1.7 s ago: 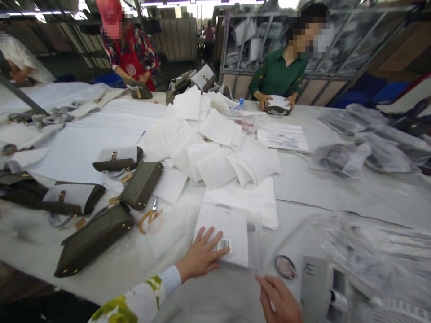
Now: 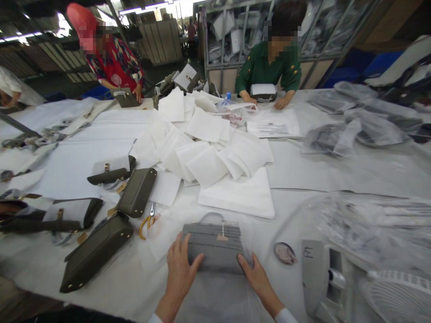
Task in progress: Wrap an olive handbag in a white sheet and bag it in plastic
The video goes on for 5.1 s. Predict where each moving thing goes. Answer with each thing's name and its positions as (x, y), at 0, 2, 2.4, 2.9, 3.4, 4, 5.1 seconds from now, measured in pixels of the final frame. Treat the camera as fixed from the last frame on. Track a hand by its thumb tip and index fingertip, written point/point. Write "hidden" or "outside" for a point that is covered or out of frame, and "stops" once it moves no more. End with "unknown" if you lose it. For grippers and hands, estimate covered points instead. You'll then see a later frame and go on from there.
olive handbag with white sheet: (213, 248) (223, 241) stops
clear plastic bag: (215, 264) (221, 257) (221, 257) (221, 267) (220, 255) (223, 269) (223, 269)
small white desiccant packets: hidden (365, 215) (320, 234) outside (206, 234) (212, 237) (212, 237)
left hand: (198, 255)/(189, 238) (221, 267)/(232, 254) (216, 315)/(226, 278) (195, 275)/(205, 269) (208, 304)/(208, 302) (216, 271)/(224, 251) (160, 295)/(161, 277)
right hand: (240, 255)/(246, 250) (357, 212)/(360, 215) (316, 235)/(316, 232) outside/(216, 316) (204, 250)/(205, 233) unknown

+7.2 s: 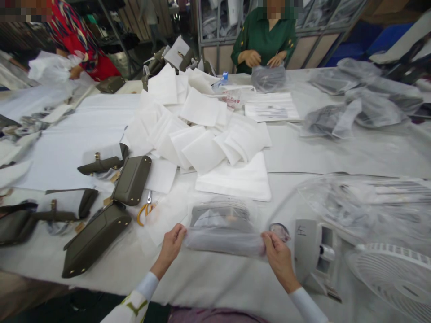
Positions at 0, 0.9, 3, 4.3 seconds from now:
clear plastic bag: (223, 230) (222, 230) (222, 247) (224, 233)
left hand: (185, 229)/(183, 237) (203, 251)/(197, 220) (202, 277)/(208, 279) (201, 232)/(195, 239)
right hand: (264, 233)/(261, 239) (256, 232)/(255, 235) (249, 322)/(237, 274) (259, 233)/(261, 246)

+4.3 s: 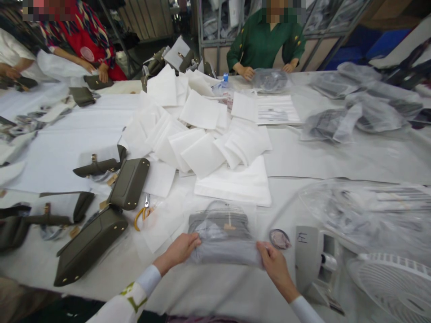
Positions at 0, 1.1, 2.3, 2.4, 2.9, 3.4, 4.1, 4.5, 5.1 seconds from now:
left hand: (200, 239)/(193, 246) (186, 251)/(184, 247) (230, 284)/(228, 255) (232, 291)/(231, 256) (233, 287)/(234, 261) (230, 284)/(232, 262) (231, 284)/(234, 263) (230, 281)/(235, 261) (228, 277)/(233, 260)
right hand: (259, 241)/(260, 254) (217, 260)/(215, 243) (220, 259)/(215, 244) (225, 260)/(219, 244) (345, 315)/(341, 303) (343, 309)/(333, 304) outside (297, 308)/(296, 315) (245, 244)/(247, 248)

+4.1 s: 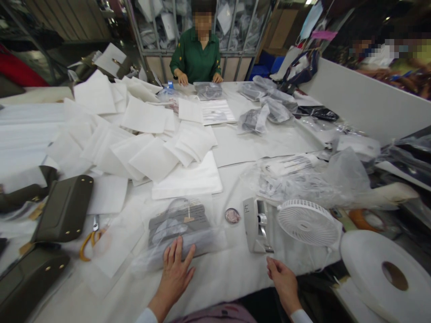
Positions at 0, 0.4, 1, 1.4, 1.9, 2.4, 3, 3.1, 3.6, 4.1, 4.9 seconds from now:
left hand: (196, 265)/(195, 245) (195, 263)/(195, 243) (193, 261)/(193, 243) (192, 261)/(194, 242) (165, 257)/(168, 242) (159, 259)/(163, 245) (160, 260)/(162, 245) (160, 260)/(162, 245) (160, 259)/(162, 244) (159, 256)/(163, 241) (164, 255)/(166, 241)
right hand: (269, 258)/(267, 262) (241, 257)/(243, 264) (203, 226)/(205, 228) (201, 212)/(204, 201) (197, 238)/(190, 226) (261, 237)/(263, 229) (272, 250)/(272, 253) (276, 258)/(275, 261) (260, 268)/(261, 274) (177, 246)/(181, 251) (149, 225)/(158, 220)

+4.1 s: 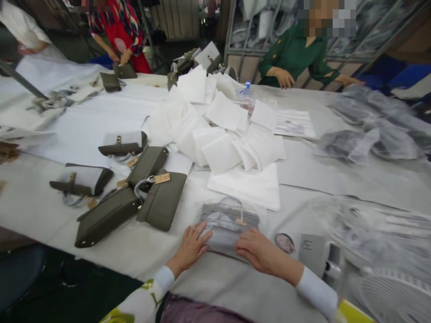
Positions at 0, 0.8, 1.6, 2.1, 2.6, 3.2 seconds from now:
olive handbag with white sheet: (228, 230) (228, 230) (231, 229) (224, 260) (218, 262) (218, 260)
clear plastic bag: (228, 233) (228, 233) (231, 233) (224, 265) (218, 266) (218, 264)
left hand: (203, 244)/(211, 233) (208, 245)/(213, 234) (207, 219)/(198, 218) (191, 243)/(190, 250) (183, 239)/(182, 247) (183, 239)/(182, 246)
right hand: (238, 249)/(239, 256) (205, 213)/(212, 212) (255, 216)/(266, 219) (250, 231)/(241, 238) (242, 235)/(237, 243) (245, 234)/(238, 243)

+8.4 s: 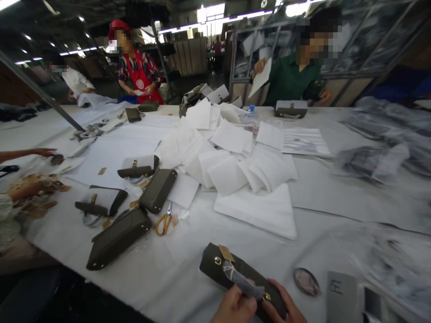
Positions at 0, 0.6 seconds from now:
olive handbag with brown tag: (241, 282) (246, 291)
left hand: (251, 291)/(253, 285) (224, 265)/(224, 258)

